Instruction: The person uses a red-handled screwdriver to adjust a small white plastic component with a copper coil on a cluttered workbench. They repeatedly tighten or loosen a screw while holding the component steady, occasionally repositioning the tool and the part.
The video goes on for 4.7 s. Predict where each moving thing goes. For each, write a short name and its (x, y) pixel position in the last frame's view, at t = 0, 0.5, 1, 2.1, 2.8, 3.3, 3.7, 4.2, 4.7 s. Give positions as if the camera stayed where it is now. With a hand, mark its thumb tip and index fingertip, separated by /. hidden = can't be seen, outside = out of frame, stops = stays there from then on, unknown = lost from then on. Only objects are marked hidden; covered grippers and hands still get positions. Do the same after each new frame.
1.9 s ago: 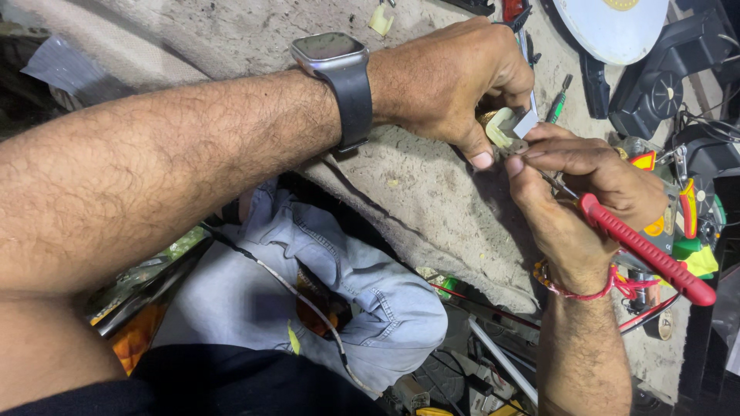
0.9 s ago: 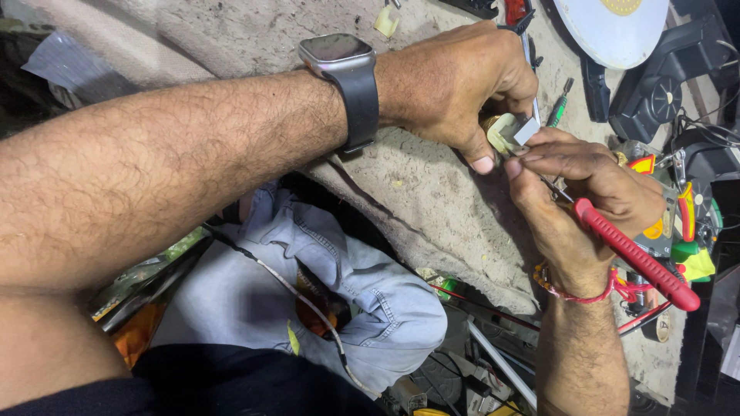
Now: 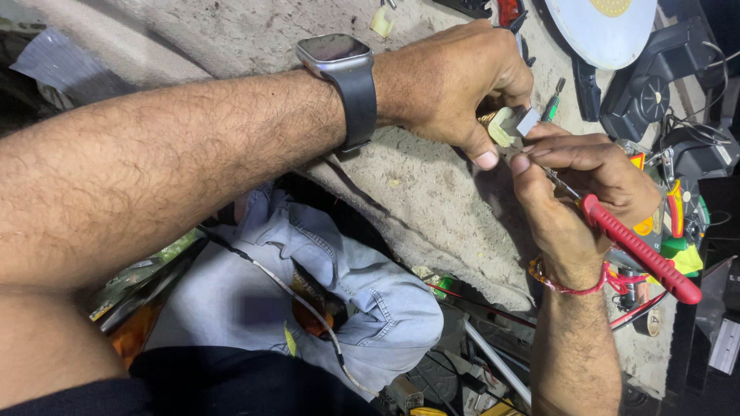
white plastic component with copper coil: (509, 125) (507, 127) (504, 128) (501, 131) (505, 130) (527, 159) (532, 202) (534, 203) (529, 207)
red-handled blade tool: (615, 229) (606, 236) (603, 233) (594, 231) (611, 234) outside (718, 242) (692, 195) (690, 194)
left hand: (484, 166)/(506, 119) (479, 162)/(511, 107) (478, 163)/(506, 112) (475, 163)/(507, 113) (479, 164)/(511, 114) (509, 199)/(530, 150) (507, 231)/(521, 188) (516, 242)/(522, 196) (508, 248)/(522, 194)
right hand: (524, 153)/(546, 156) (518, 157)/(541, 156) (516, 156)/(535, 155) (512, 160)/(529, 157) (527, 159)/(544, 156) (681, 221)/(689, 225) (608, 195)/(624, 201) (579, 180)/(628, 178) (581, 184)/(627, 177)

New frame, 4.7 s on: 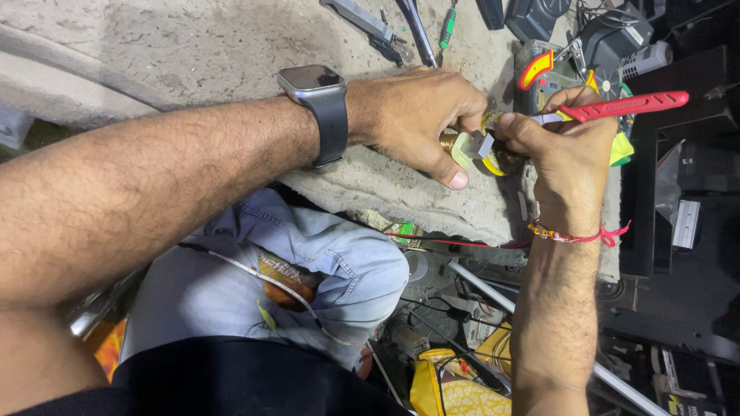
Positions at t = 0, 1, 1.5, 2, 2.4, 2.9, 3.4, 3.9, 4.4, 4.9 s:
white plastic component with copper coil: (467, 147) (466, 145) (458, 131) (449, 123) (443, 131) (443, 135) (445, 134) (448, 130) stops
red-handled blade tool: (599, 111) (593, 112) (610, 131) (542, 220) (521, 224) (524, 211) (520, 204) (518, 210) (515, 211) (511, 208)
left hand: (454, 189)/(459, 136) (452, 187)/(458, 136) (448, 174)/(459, 131) (435, 160)/(448, 119) (431, 166)/(449, 114) (428, 169)/(445, 118) (432, 167)/(446, 116) (434, 164)/(447, 116) stops
right hand: (510, 118)/(548, 105) (506, 120)/(542, 107) (548, 115)/(570, 116) (503, 190)/(506, 182) (482, 187)/(489, 178) (491, 175)/(489, 174) (481, 165)/(481, 166) (485, 173)/(492, 169) (481, 168)/(487, 167) (476, 166)/(483, 165)

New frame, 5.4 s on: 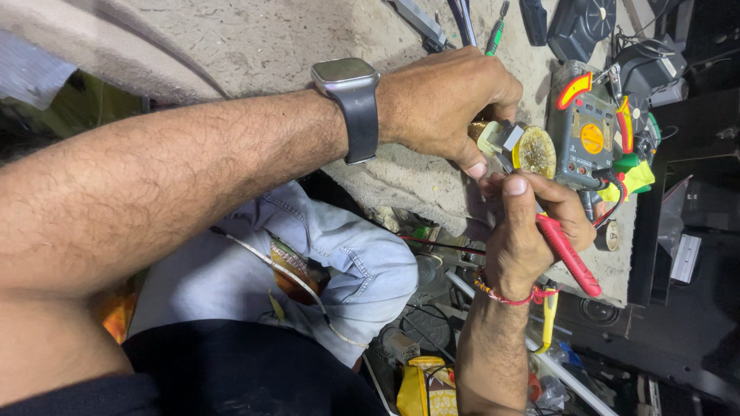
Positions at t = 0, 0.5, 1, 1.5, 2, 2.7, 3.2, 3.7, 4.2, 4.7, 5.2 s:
white plastic component with copper coil: (494, 136) (493, 136) (491, 138) (491, 140) (490, 140) (493, 142) (493, 141) (495, 142) (491, 141) (505, 123) (500, 126)
red-handled blade tool: (552, 231) (538, 241) (549, 239) (562, 233) (588, 216) (574, 224) (567, 222) (565, 229) (553, 252) (584, 144) (544, 126)
left hand: (473, 174)/(493, 124) (473, 176)/(491, 121) (471, 176)/(492, 123) (471, 177)/(497, 124) (468, 176)/(493, 124) (470, 177)/(494, 123) (469, 176)/(494, 124) (472, 178)/(495, 125) (469, 177)/(493, 123) (486, 165)/(498, 116) (492, 167)/(507, 121)
right hand: (518, 181)/(522, 180) (503, 184)/(513, 182) (513, 191)/(536, 186) (531, 193)/(540, 192) (555, 191)/(555, 184) (520, 183)/(558, 186) (515, 179)/(551, 187) (515, 180)/(547, 194) (530, 195)/(555, 206) (525, 173)/(562, 132) (545, 194)/(576, 176)

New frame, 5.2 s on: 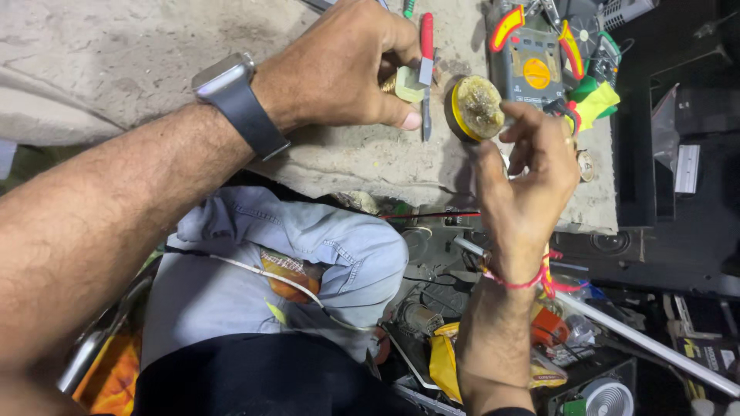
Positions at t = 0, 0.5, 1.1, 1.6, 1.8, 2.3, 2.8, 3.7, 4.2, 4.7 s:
white plastic component with copper coil: (408, 82) (409, 92) (408, 79) (424, 50) (424, 59) (417, 29) (418, 52) (401, 86) (403, 92) (400, 101)
small solder wire spool: (585, 165) (585, 165) (585, 165) (585, 165) (585, 165) (581, 163) (399, 110) hidden hidden hidden
left hand: (414, 127)/(414, 74) (399, 133)/(410, 80) (406, 124)/(411, 77) (432, 99)/(428, 56) (424, 105)/(425, 61) (430, 76)/(413, 53) (417, 101)/(413, 49) (400, 135)/(400, 72) (398, 143)/(404, 72) (391, 155)/(403, 85)
right hand: (484, 139)/(507, 112) (540, 179)/(553, 176) (510, 145)/(526, 141) (666, 129)/(686, 121) (633, 156)/(658, 141) (576, 175)/(608, 156) (388, 131)/(462, 72) (379, 127)/(435, 57) (382, 127)/(429, 56) (378, 134)/(436, 67)

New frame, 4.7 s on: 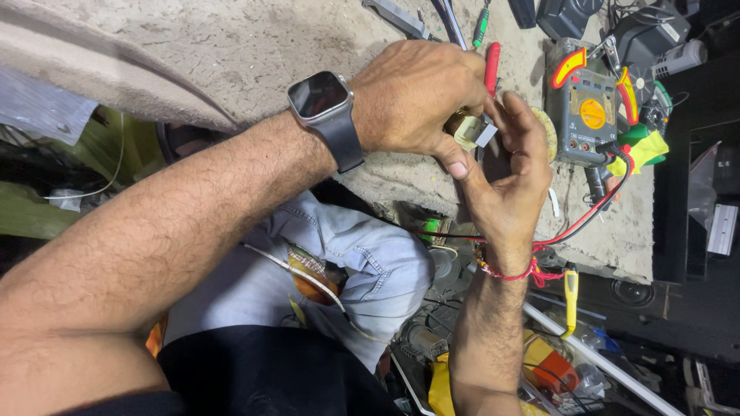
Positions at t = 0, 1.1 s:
left hand: (453, 178)/(476, 114) (456, 160)/(476, 103)
right hand: (443, 156)/(510, 102) (496, 174)/(538, 160)

